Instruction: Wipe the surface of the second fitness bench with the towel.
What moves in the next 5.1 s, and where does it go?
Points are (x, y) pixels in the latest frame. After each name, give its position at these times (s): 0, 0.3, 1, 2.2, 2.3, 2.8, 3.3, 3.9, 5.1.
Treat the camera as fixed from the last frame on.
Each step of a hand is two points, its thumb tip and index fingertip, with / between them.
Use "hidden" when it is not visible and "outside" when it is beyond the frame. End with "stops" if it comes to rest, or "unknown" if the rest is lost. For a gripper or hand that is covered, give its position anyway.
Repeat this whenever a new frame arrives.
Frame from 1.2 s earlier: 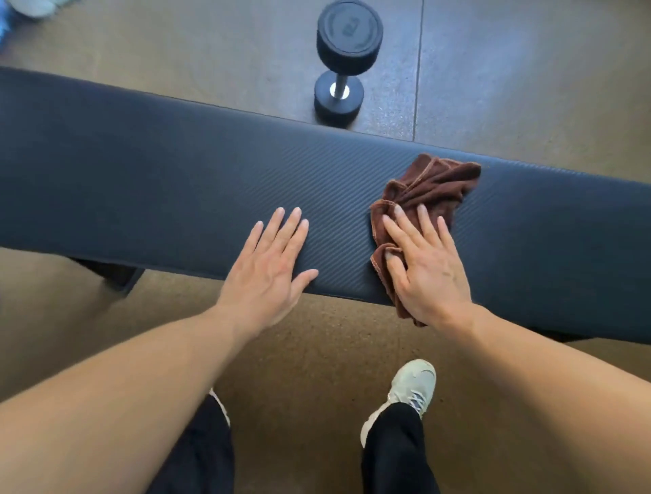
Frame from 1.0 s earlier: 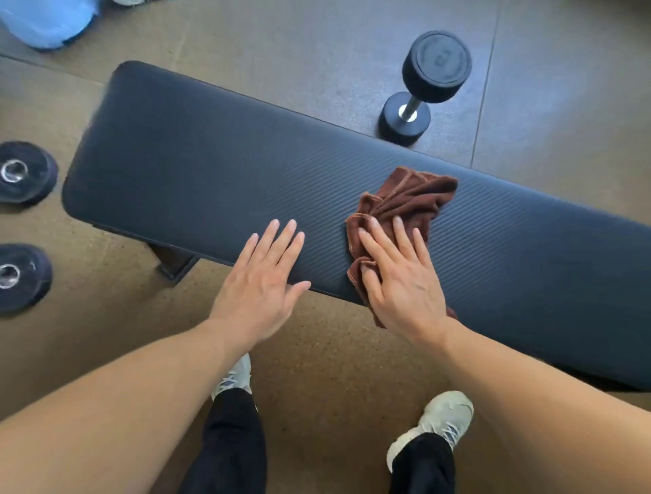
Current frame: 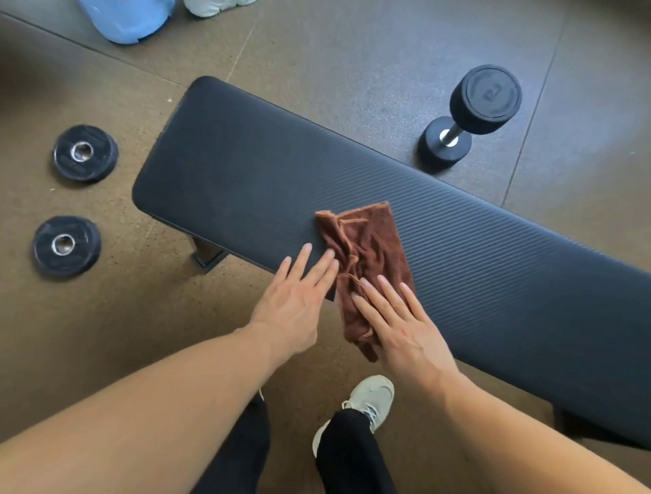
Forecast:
brown towel: (368, 265) (386, 266) (156, 177) (290, 138) (332, 148) (607, 280) (600, 248) outside (489, 377)
left hand: (314, 306)/(335, 250) (333, 318)/(350, 262) (119, 271)/(83, 218) (283, 237)/(298, 168) (321, 233)/(335, 168) (555, 323)/(538, 229) (525, 322)/(535, 230) (606, 366)/outside (459, 388)/(476, 337)
right hand: (372, 339)/(360, 291) (397, 342)/(368, 293) (169, 229)/(138, 209) (309, 123)/(303, 112) (353, 146)/(348, 135) (637, 283)/(620, 253) (585, 254)/(576, 244) outside (517, 364)/(497, 368)

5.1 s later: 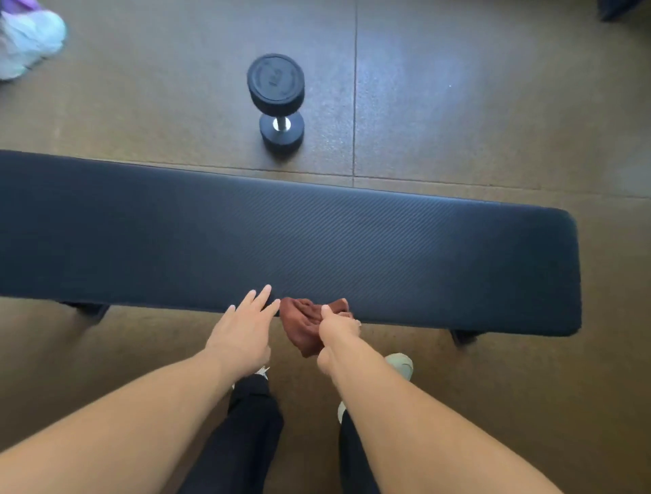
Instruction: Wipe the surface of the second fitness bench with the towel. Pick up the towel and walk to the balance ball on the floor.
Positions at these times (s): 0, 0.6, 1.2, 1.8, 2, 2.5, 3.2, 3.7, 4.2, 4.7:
brown towel: (308, 322) (6, 389) outside hidden hidden hidden hidden outside outside outside
left hand: (266, 341)/(279, 294) outside outside unknown
right hand: (320, 303)/(322, 312) (13, 435)/(104, 361) outside unknown

